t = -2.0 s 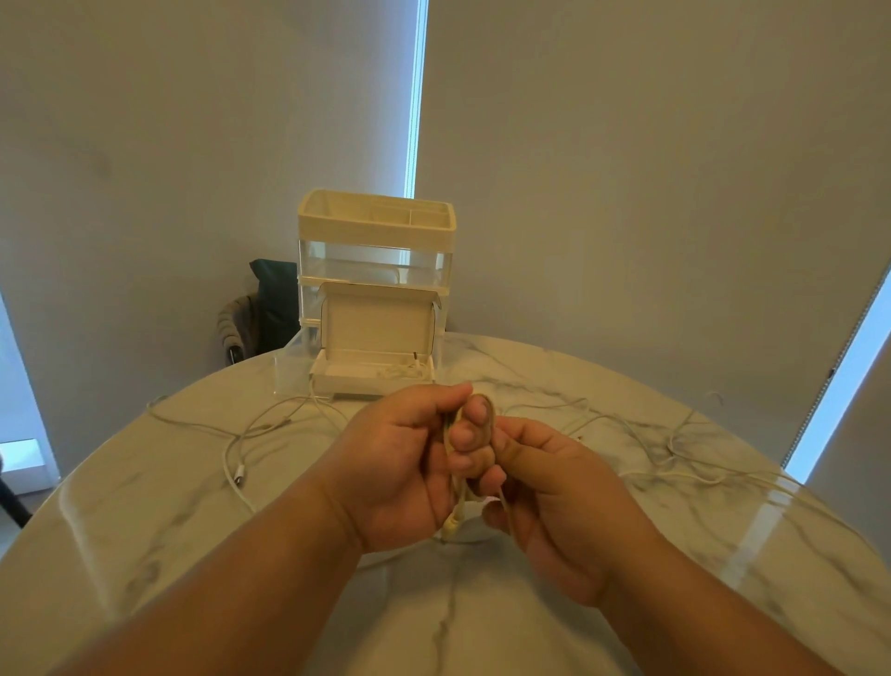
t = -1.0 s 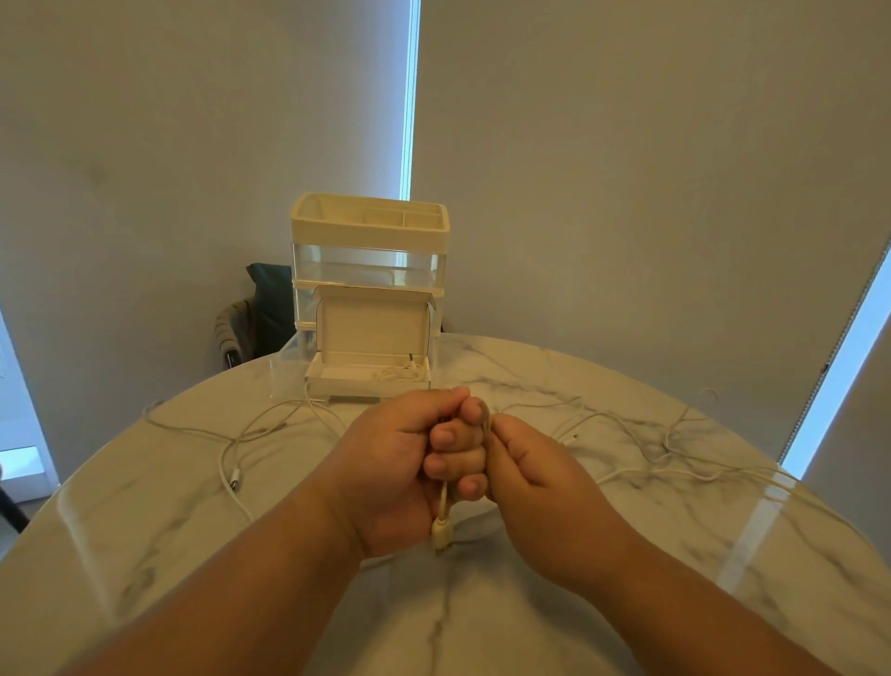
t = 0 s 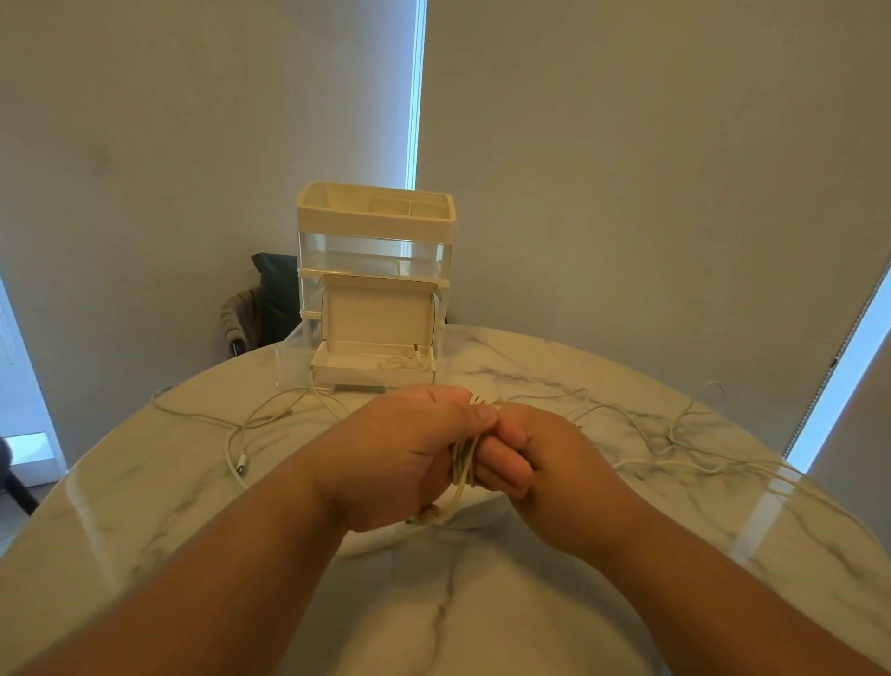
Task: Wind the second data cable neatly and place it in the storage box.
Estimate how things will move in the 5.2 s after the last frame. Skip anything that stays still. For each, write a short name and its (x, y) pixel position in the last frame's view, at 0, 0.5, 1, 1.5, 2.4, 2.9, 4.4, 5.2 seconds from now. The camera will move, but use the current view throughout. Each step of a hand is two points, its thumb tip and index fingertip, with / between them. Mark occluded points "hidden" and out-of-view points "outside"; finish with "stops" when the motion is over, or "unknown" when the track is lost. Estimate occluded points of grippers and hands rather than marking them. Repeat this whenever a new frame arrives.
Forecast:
cream USB data cable: (464, 457) (454, 428) (420, 391) (430, 396) (457, 392) (482, 468) (457, 447) (474, 443)
left hand: (495, 407)/(517, 446) (457, 358)/(485, 367) (407, 342)/(436, 332) (423, 357)/(442, 348) (472, 393)/(497, 396) (514, 413)/(522, 459) (474, 399)/(490, 443) (463, 377)/(474, 428)
right hand: (489, 449)/(485, 475) (480, 415)/(469, 460) (423, 494)/(429, 523) (459, 425)/(444, 437) (475, 460)/(477, 452) (510, 435)/(507, 439) (488, 430)/(474, 456) (480, 431)/(459, 433)

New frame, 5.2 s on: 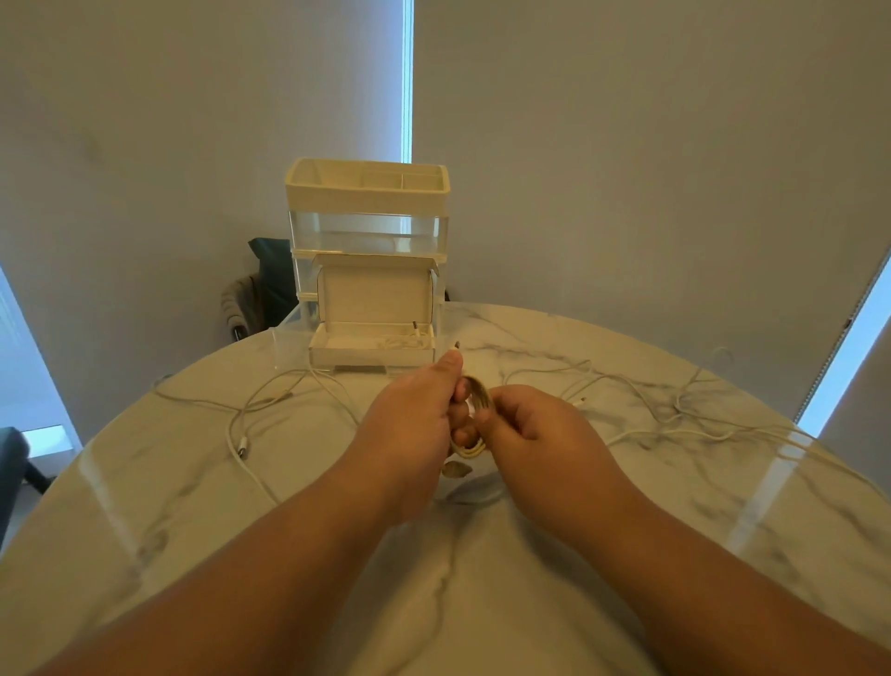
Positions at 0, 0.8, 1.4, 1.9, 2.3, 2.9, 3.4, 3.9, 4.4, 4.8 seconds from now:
cream USB data cable: (472, 417) (479, 464) (468, 449) (470, 455) (476, 463) (469, 463) (467, 463) (472, 436) (477, 428) (472, 429)
left hand: (459, 351)/(471, 402) (494, 402)/(481, 432) (463, 394)/(465, 412) (466, 416)/(467, 414) (468, 429)/(471, 433) (497, 431)/(483, 442) (488, 444)/(478, 450) (468, 414)/(466, 422) (467, 397)/(469, 385) (455, 412)/(483, 407)
right hand: (478, 404)/(456, 407) (489, 398)/(474, 386) (481, 414)/(490, 417) (475, 439)/(469, 419) (477, 434)/(481, 438) (487, 459)/(475, 435) (485, 463)/(486, 429) (486, 428)/(482, 428) (490, 418)/(493, 420) (483, 419)/(489, 408)

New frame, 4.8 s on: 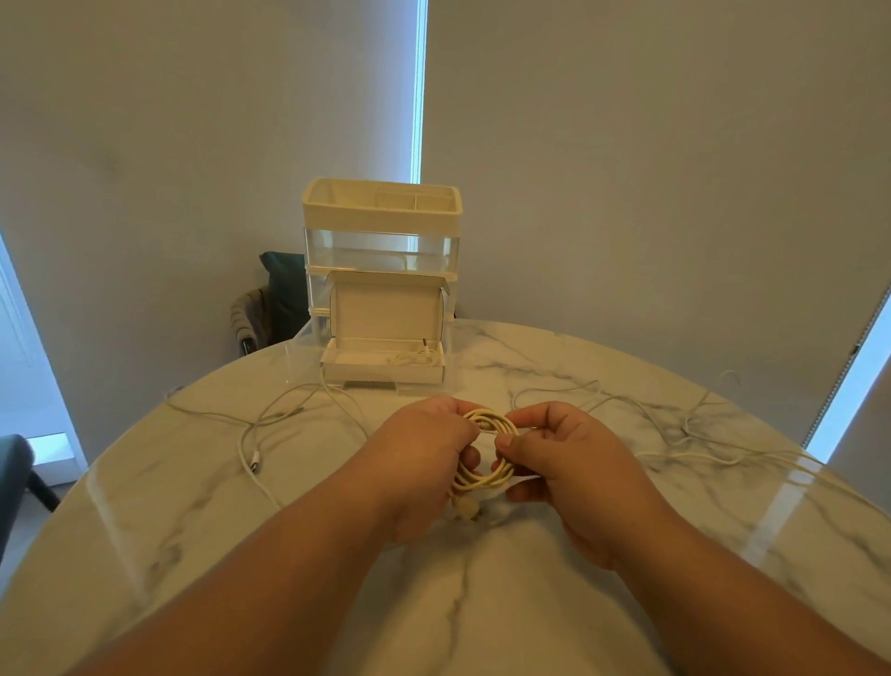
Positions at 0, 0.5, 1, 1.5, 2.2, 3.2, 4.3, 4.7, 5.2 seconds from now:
cream USB data cable: (484, 449) (484, 418) (491, 425) (491, 428) (487, 442) (484, 417) (491, 418) (498, 422) (458, 354)
left hand: (468, 432)/(495, 427) (464, 410)/(484, 387) (470, 413)/(486, 392) (470, 410)/(482, 397) (470, 389)/(495, 394) (447, 396)/(460, 395) (466, 410)/(472, 396) (444, 398)/(455, 381) (432, 347)/(432, 342)
right hand: (496, 439)/(502, 428) (471, 458)/(448, 448) (488, 453)/(505, 410) (487, 448)/(518, 400) (475, 458)/(471, 404) (507, 424)/(518, 411) (483, 462)/(506, 377) (493, 453)/(512, 380) (453, 386)/(477, 343)

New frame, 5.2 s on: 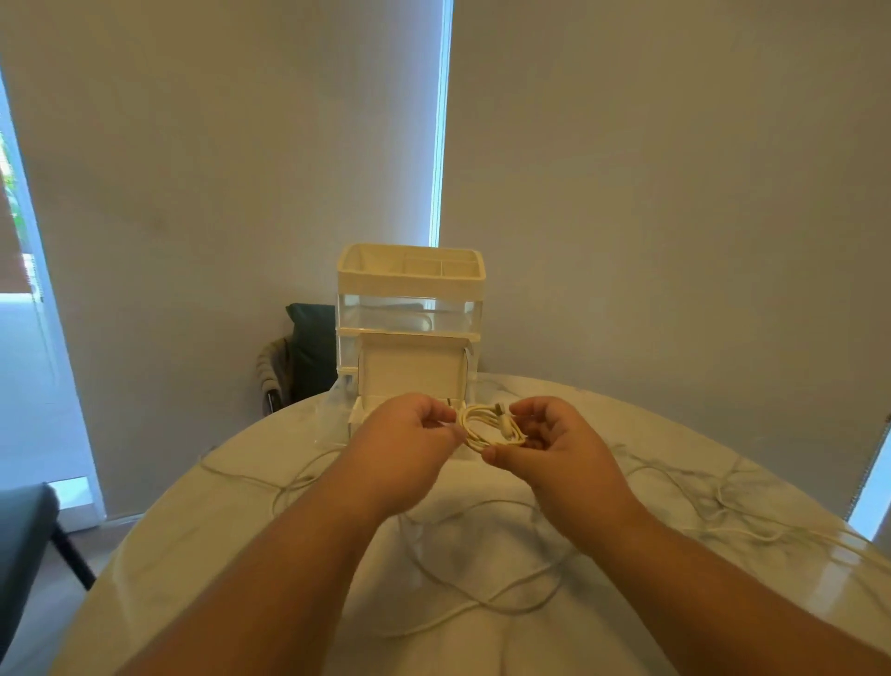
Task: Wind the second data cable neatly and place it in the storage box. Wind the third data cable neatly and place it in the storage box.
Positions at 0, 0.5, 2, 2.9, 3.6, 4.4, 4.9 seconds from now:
cream USB data cable: (489, 426) (393, 386) (387, 412) stops
long white USB data cable: (571, 555) (571, 555) (571, 555) (571, 555) (438, 585) (457, 586) (523, 575)
left hand: (464, 421)/(463, 414) (374, 372)/(376, 363) (301, 337)/(328, 325) (314, 452)/(327, 458) (407, 556)/(409, 555) (399, 468)/(393, 424) (385, 471)/(395, 430)
right hand: (484, 459)/(507, 415) (386, 400)/(399, 375) (463, 456)/(467, 444) (395, 641)/(377, 602) (438, 584)/(438, 603) (461, 571)/(443, 565) (536, 520)/(504, 505)

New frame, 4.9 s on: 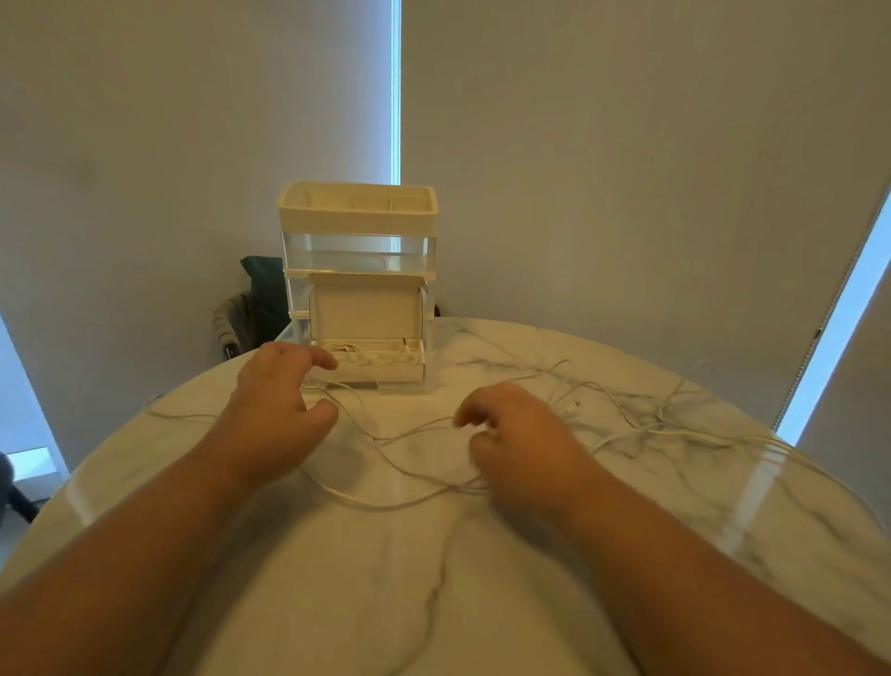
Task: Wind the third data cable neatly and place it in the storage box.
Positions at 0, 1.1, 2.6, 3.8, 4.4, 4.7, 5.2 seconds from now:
long white USB data cable: (466, 485) (515, 465) (460, 422) (490, 426) (426, 450) (522, 466) (489, 436)
left hand: (332, 401)/(341, 361) (408, 462)/(392, 467) (391, 483)/(418, 483) (466, 477)/(498, 497) (361, 339)/(403, 340) (261, 304)/(268, 295) (498, 471)/(499, 469)
right hand: (479, 436)/(449, 424) (510, 482)/(571, 484) (505, 367)/(456, 340) (511, 375)/(493, 380) (429, 451)/(382, 450) (511, 500)/(536, 525) (524, 326)/(505, 366)

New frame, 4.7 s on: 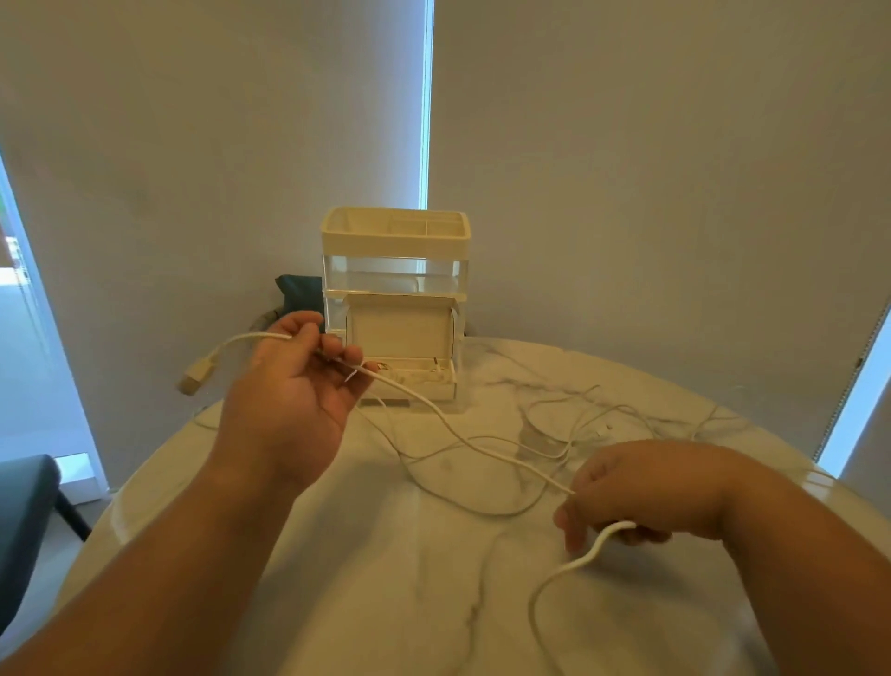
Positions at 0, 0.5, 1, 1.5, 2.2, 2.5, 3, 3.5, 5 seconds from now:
long white USB data cable: (564, 488) (530, 457) (493, 438) (541, 442) (512, 453) (530, 486) (515, 438) (512, 419) (496, 437)
left hand: (315, 325)/(323, 317) (539, 492)/(539, 490) (453, 382)/(474, 378) (514, 516)/(519, 519) (505, 526)/(487, 520) (500, 551)/(494, 539) (469, 529)/(466, 520) (490, 540)/(492, 512) (488, 437)/(491, 445)
right hand: (551, 522)/(576, 548) (564, 350)/(545, 389) (543, 514)/(525, 531) (585, 360)/(564, 343) (528, 403)/(524, 424) (531, 435)/(551, 444) (590, 359)/(601, 357) (568, 263)/(568, 238) (536, 302)/(554, 331)

